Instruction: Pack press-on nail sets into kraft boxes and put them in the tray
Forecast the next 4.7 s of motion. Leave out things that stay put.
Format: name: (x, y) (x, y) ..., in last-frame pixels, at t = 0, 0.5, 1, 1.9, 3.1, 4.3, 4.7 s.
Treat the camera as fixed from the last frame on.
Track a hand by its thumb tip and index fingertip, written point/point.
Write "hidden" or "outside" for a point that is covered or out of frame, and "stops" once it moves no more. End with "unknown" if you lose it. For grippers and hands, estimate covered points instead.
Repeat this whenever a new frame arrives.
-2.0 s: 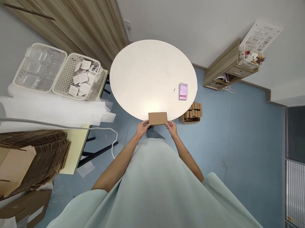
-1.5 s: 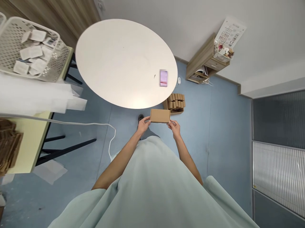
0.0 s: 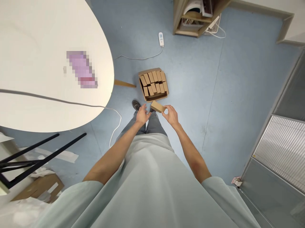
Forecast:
small kraft box: (158, 107) (152, 100) (151, 98) (150, 95) hidden hidden hidden
right hand: (162, 112)/(162, 108) (159, 105)/(155, 103) (156, 101)/(153, 100) (157, 106)/(154, 106) (108, 149)/(111, 146) outside outside

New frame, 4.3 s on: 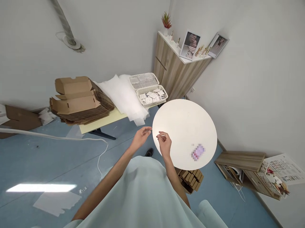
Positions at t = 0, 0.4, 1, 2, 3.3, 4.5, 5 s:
card of pink press-on nails: hidden hidden hidden (162, 93) (180, 115) (175, 111) (175, 111)
left hand: (151, 132)/(152, 129) (154, 111)/(155, 110) (156, 92)/(157, 91) (159, 92)/(159, 94) (176, 113)/(178, 118) (173, 106)/(176, 114) (174, 114)/(174, 112)
right hand: (159, 135)/(159, 136) (165, 123)/(165, 125) (161, 113)/(161, 115) (167, 113)/(167, 114) (182, 116)/(181, 118) (182, 109)/(178, 112) (179, 109)/(178, 112)

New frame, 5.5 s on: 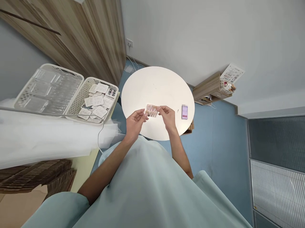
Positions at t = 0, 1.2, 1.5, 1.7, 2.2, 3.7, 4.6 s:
card of pink press-on nails: (152, 111) (155, 112) (158, 113) (161, 115) (163, 119) (140, 122) (139, 122)
left hand: (149, 113)/(145, 110) (156, 107)/(153, 103) (163, 108)/(158, 105) (169, 112)/(164, 109) (174, 116)/(167, 113) (106, 112)/(105, 110) (49, 89)/(34, 85)
right hand: (157, 106)/(157, 109) (163, 118)/(162, 115) (162, 118)/(164, 114) (162, 118)/(166, 113) (178, 119)/(166, 120) (130, 123)/(132, 109) (110, 115)/(109, 110)

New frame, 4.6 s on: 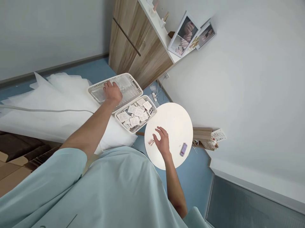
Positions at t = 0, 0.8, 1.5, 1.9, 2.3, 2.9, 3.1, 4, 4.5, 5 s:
clear hinged plastic case: hidden (141, 104) (176, 147) (179, 156) (179, 158) (175, 160) (174, 160) (170, 160) (170, 160) (168, 159)
left hand: (121, 92)/(114, 84) (145, 111)/(138, 97) (179, 152)/(174, 139) (183, 163)/(177, 150) (183, 166)/(177, 152) (179, 169)/(173, 153) (178, 168)/(172, 153) (173, 167)/(169, 151) (172, 168)/(169, 150) (169, 164)/(167, 147)
right hand: (154, 134)/(153, 130) (159, 136)/(158, 131) (175, 154)/(175, 142) (178, 163)/(176, 151) (178, 165)/(176, 153) (175, 168)/(172, 155) (175, 167)/(172, 154) (171, 167)/(169, 154) (170, 167)/(168, 154) (168, 165)/(168, 152)

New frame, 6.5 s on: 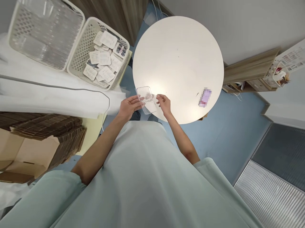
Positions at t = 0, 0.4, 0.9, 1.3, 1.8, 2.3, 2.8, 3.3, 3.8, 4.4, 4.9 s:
card of pink press-on nails: (148, 96) (149, 97) (154, 98) (173, 99) (171, 110) (169, 113) (170, 114) (169, 113) (169, 108) (165, 108) (157, 102)
clear hinged plastic case: (147, 100) (128, 99) (133, 98) (157, 100) (171, 103) (172, 106) (172, 107) (170, 108) (169, 108) (165, 108) (157, 102)
left hand: (145, 103)/(141, 97) (125, 101)/(121, 96) (130, 100)/(127, 95) (154, 101)/(152, 94) (171, 105)/(167, 96) (173, 106)/(168, 98) (172, 107)/(169, 100) (170, 106)/(167, 98) (167, 100)/(166, 94) (164, 104)/(162, 93) (154, 107)/(150, 99)
right hand: (156, 94)/(156, 95) (150, 100)/(153, 96) (158, 99)/(158, 98) (177, 100)/(178, 100) (176, 109)/(175, 107) (174, 111)/(172, 109) (183, 102)/(181, 100) (185, 102)/(180, 101) (174, 117)/(175, 106) (169, 116)/(168, 111) (159, 109)/(160, 108)

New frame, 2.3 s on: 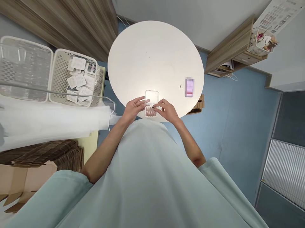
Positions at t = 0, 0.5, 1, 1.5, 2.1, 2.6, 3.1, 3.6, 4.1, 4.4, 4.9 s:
card of pink press-on nails: (151, 111) (151, 112) (148, 112) (147, 107) (143, 108) (136, 105) (132, 103) (132, 101) (131, 101) (130, 101) (128, 100)
clear hinged plastic case: (152, 104) (151, 105) (148, 107) (147, 107) (143, 108) (137, 105) (132, 103) (132, 101) (131, 101) (130, 101) (128, 100)
left hand: (148, 104)/(146, 97) (148, 105)/(147, 99) (145, 104)/(144, 97) (140, 99)/(142, 95) (137, 103)/(136, 94) (133, 110)/(131, 104) (130, 107)/(128, 104) (128, 105)/(128, 103) (99, 116)/(97, 111) (78, 123)/(67, 121) (71, 119)/(70, 115)
right hand: (154, 108)/(152, 107) (158, 97)/(159, 96) (157, 95)/(155, 97) (151, 113)/(153, 103) (146, 114)/(148, 110) (137, 110)/(142, 109) (133, 107)/(135, 107) (135, 105)/(136, 106) (117, 107)/(120, 106) (88, 111)/(90, 110) (86, 119)/(87, 118)

